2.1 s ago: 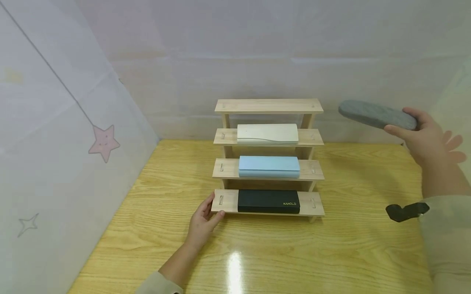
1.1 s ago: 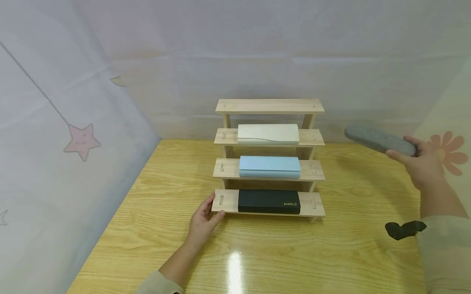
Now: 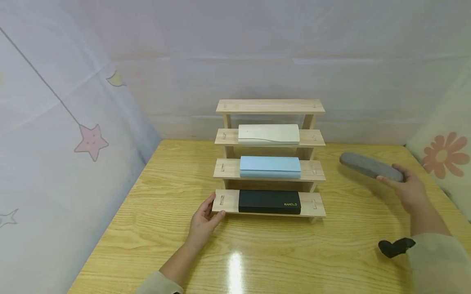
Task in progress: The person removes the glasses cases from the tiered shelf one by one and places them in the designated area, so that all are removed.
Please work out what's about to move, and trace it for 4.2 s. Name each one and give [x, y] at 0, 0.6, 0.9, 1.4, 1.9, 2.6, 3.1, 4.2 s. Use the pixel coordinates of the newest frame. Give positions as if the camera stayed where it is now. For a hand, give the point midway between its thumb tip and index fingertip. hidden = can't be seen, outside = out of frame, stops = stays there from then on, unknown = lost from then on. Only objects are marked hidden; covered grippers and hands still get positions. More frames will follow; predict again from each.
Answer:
gray oval glasses case: [371, 167] [367, 176] [366, 178] [366, 178] [366, 178] [364, 175] [362, 174] [359, 167]
right hand: [381, 168] [377, 176] [376, 178] [376, 180] [375, 180] [380, 178] [375, 176] [373, 162]

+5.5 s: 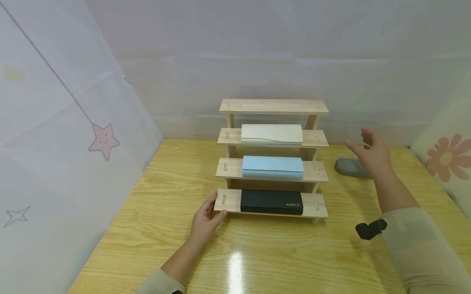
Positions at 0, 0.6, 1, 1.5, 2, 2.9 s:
right hand: [348, 133] [327, 129] [315, 128] [300, 128] [289, 128] [281, 132]

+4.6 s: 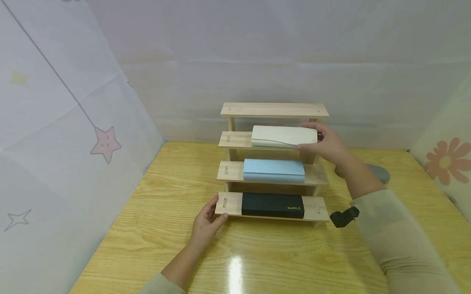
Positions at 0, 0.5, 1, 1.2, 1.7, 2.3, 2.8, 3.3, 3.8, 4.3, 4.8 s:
white glasses case: [284, 137] [297, 136] [313, 138] [321, 139] [336, 140] [357, 144] [369, 149] [377, 162] [376, 172] [373, 180] [371, 186]
right hand: [293, 135] [306, 136] [323, 138] [330, 139] [346, 142] [367, 147] [380, 152] [387, 164] [386, 174] [381, 183] [381, 189]

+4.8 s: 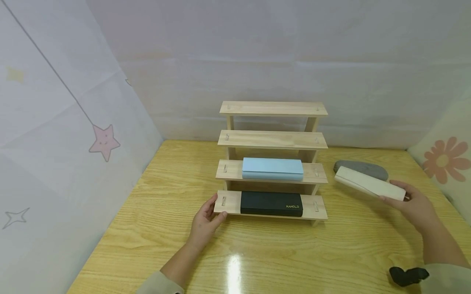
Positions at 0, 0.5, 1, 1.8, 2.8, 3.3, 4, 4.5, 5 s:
right hand: [379, 188] [377, 192] [376, 194] [376, 197] [380, 190] [381, 187] [379, 182] [376, 179] [366, 171]

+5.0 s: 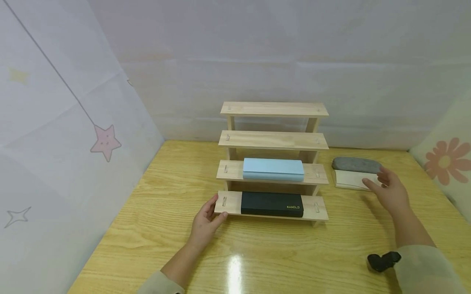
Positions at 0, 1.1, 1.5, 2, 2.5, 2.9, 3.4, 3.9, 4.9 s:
right hand: [367, 172] [336, 163] [324, 164] [313, 165] [301, 166] [293, 166] [286, 166] [281, 169] [283, 169]

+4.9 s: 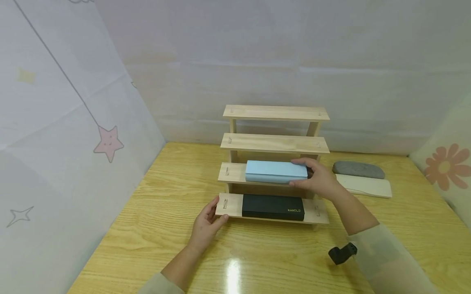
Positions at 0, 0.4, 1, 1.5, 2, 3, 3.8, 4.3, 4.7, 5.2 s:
light blue glasses case: [276, 172] [280, 172] [292, 172] [305, 172] [320, 173] [354, 178] [369, 183] [369, 192] [370, 197] [370, 203]
right hand: [284, 172] [288, 172] [301, 172] [314, 172] [329, 174] [364, 181] [377, 187] [380, 195] [380, 201] [382, 206]

